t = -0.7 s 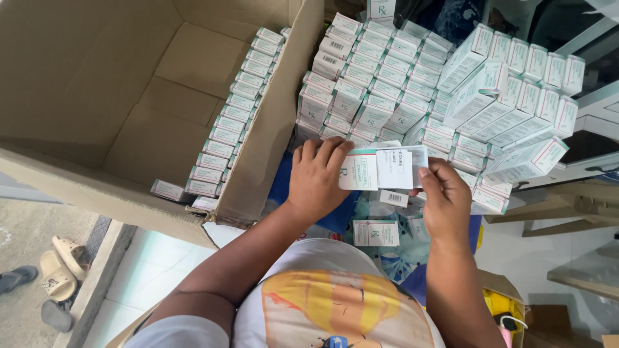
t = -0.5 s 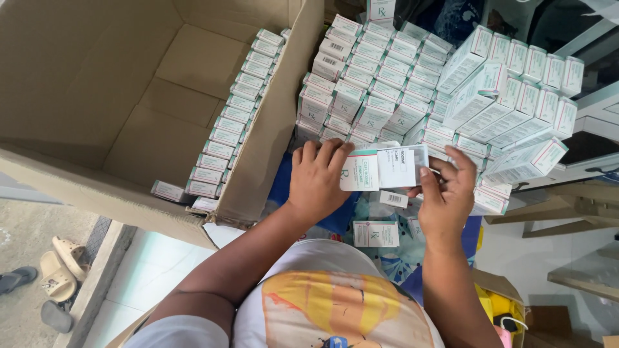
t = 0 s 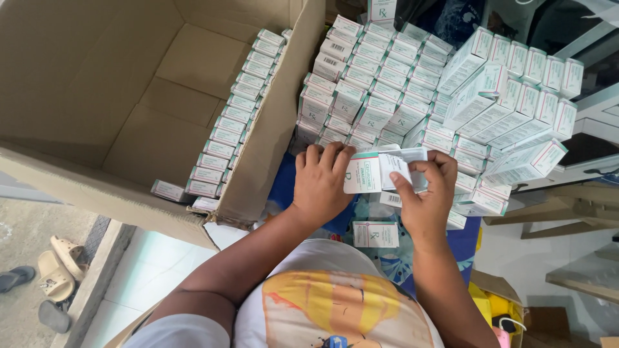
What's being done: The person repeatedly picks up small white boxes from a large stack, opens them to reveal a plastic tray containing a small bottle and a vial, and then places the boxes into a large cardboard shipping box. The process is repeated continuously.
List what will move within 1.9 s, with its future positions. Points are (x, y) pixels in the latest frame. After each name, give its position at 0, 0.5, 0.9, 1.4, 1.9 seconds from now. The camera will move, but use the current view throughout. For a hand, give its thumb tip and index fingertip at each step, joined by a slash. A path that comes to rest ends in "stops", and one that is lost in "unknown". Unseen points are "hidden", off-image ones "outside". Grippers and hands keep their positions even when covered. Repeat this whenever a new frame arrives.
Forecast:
plastic tray with bottle and vial: (412, 162) (398, 168) (397, 167) (419, 170) (411, 170)
folded white paper leaflet: (395, 170) (452, 159) (426, 169) hidden hidden
left hand: (347, 184)/(353, 148) (349, 184)/(349, 151) (346, 185)/(349, 149) (345, 185)/(340, 149) (359, 205)/(347, 155)
right hand: (393, 174)/(409, 169) (460, 161)/(480, 157) (404, 172)/(411, 171) (452, 159)/(445, 169) (440, 160)/(442, 171)

